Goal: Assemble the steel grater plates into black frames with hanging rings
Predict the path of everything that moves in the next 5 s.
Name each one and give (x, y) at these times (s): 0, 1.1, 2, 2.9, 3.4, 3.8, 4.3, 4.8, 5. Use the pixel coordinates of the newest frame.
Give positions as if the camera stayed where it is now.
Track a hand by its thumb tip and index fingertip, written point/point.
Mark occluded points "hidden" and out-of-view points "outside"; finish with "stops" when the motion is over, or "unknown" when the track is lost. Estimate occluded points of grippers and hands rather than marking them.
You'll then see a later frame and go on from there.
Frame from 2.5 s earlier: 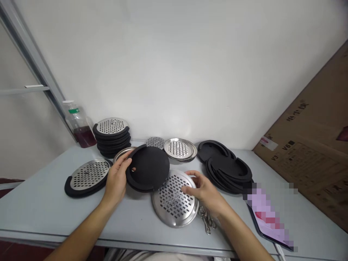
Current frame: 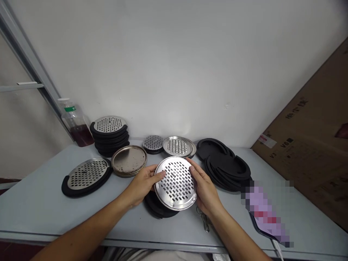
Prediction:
round black frame: (159, 203) (159, 203) (158, 197) (159, 193) stops
perforated steel grater plate: (176, 183) (175, 183) (183, 199) (174, 192) (171, 192) (173, 192) (173, 191) (170, 190) (170, 190)
left hand: (168, 172)/(170, 170) (165, 170)/(169, 167) (170, 186)/(171, 173) (154, 217)/(167, 176) (156, 217)/(167, 172) (153, 212)/(164, 169) stops
right hand: (191, 166)/(187, 159) (183, 216)/(182, 164) (193, 238)/(184, 180) (179, 224)/(174, 174) (178, 225)/(173, 174) (190, 211)/(183, 172) (189, 210)/(182, 172) (184, 212)/(180, 171) (182, 213)/(180, 171)

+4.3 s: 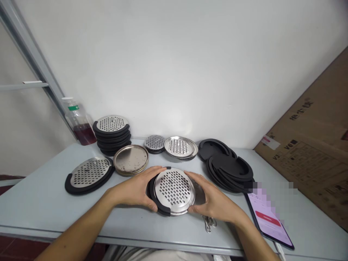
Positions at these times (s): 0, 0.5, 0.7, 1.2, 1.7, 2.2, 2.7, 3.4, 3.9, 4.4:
left hand: (156, 213)/(166, 168) (156, 213)/(166, 168) (156, 213)/(167, 169) (157, 216)/(169, 171) (158, 217)/(170, 177) (157, 216)/(169, 180) (157, 216)/(169, 180) (158, 217)/(169, 181) (165, 215)/(172, 180) (193, 186)/(194, 185)
right hand: (191, 210)/(184, 172) (185, 212)/(182, 171) (183, 213)/(182, 171) (183, 214)/(181, 172) (183, 214)/(181, 172) (191, 191)/(189, 171) (204, 179)/(197, 171) (201, 189)/(195, 180) (204, 190)/(197, 181) (201, 187)/(197, 187)

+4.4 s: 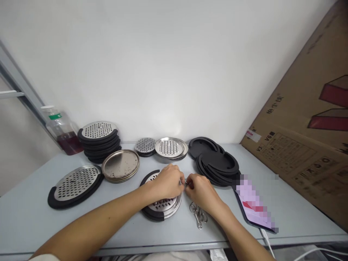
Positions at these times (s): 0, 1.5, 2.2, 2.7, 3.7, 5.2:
metal hanging ring clip: (185, 184) (162, 171) (162, 173) (169, 168) (167, 171) (163, 172)
left hand: (183, 186)/(185, 184) (160, 171)/(160, 177) (162, 173)/(163, 179) (159, 175)/(162, 174) (164, 188)/(165, 185) (161, 173)/(165, 171)
right hand: (191, 186)/(188, 186) (166, 173)/(163, 172) (168, 179)/(159, 173) (174, 172)/(167, 169) (173, 174)/(166, 172) (169, 177)/(161, 173)

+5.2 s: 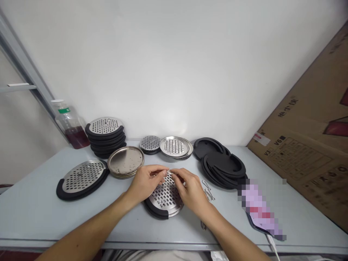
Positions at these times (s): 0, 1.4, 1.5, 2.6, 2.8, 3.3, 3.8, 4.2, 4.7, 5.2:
left hand: (167, 172)/(170, 169) (166, 174)/(171, 172) (166, 174)/(171, 172) (166, 177)/(174, 173) (167, 177)/(173, 173) (162, 169)/(167, 166) (168, 172)/(169, 175) (168, 171)/(166, 179) (166, 171)/(167, 168) (165, 175)/(170, 174)
right hand: (174, 176)/(166, 172) (170, 178)/(168, 186) (170, 178)/(170, 187) (171, 177)/(164, 183) (171, 178)/(165, 182) (172, 174)/(168, 171) (173, 174)/(169, 172) (173, 179)/(165, 177) (176, 173)/(172, 180) (174, 178)/(171, 187)

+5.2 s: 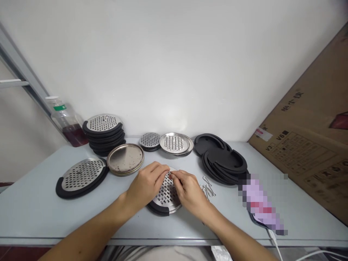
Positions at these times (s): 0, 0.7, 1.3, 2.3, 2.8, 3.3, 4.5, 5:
round black frame: (159, 196) (159, 196) (159, 196) (160, 193) (165, 179) (165, 183) (164, 198) (163, 200)
perforated steel grater plate: (166, 191) (166, 191) (166, 191) (168, 189) (169, 173) hidden hidden hidden
metal hanging ring clip: (170, 172) (168, 169) (174, 173) (181, 168) (185, 164) (184, 162) (175, 168) (166, 165)
left hand: (165, 172)/(171, 171) (163, 167)/(168, 165) (169, 171)/(170, 173) (162, 227)/(176, 176) (167, 191)/(174, 167) (160, 162)/(162, 156) (162, 178)/(161, 175) (166, 165)/(168, 166)
right hand: (174, 175)/(171, 184) (173, 173)/(170, 183) (171, 176)/(174, 163) (183, 163)/(180, 168) (190, 157)/(185, 162) (185, 157)/(182, 161) (177, 166)/(174, 170) (169, 166)/(168, 167)

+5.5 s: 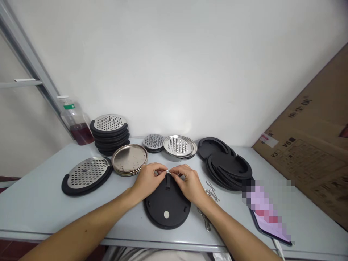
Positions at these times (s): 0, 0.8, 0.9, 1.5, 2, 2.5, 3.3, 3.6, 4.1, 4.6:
left hand: (166, 171)/(169, 171) (164, 173)/(168, 173) (163, 173)/(167, 173) (163, 174)/(168, 175) (164, 174)/(168, 177) (164, 175)/(171, 178) (166, 175)/(175, 177) (167, 175)/(176, 177) (166, 174)/(174, 171) (164, 171)/(170, 169)
right hand: (174, 174)/(168, 173) (176, 174)/(167, 173) (176, 175)/(167, 174) (176, 177)/(169, 176) (175, 178)/(170, 180) (175, 178)/(171, 182) (176, 178)/(171, 181) (177, 177)/(174, 182) (178, 178)/(174, 178) (177, 175)/(172, 174)

